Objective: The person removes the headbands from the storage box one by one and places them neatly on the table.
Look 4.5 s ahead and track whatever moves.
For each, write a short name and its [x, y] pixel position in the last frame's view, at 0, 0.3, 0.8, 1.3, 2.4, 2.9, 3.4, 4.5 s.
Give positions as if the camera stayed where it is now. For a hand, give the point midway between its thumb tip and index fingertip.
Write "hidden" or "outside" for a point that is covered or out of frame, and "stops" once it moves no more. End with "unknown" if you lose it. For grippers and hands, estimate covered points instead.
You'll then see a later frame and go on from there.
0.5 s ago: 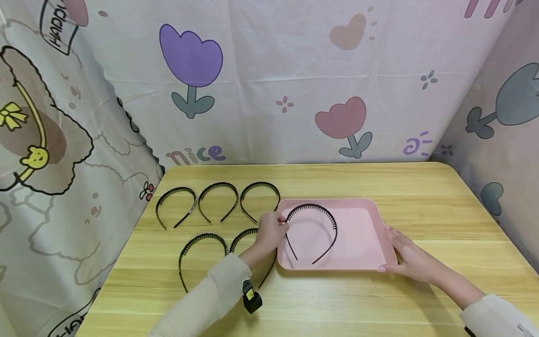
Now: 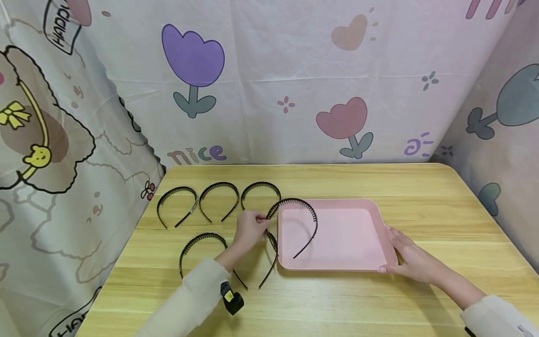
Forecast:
black toothed headband: [292, 223] [274, 221] [246, 227] [223, 232] [181, 244] [167, 249] [155, 250] [154, 256]
left hand: [263, 222] [245, 223] [217, 230] [193, 237] [150, 250] [133, 254] [119, 257] [118, 262]

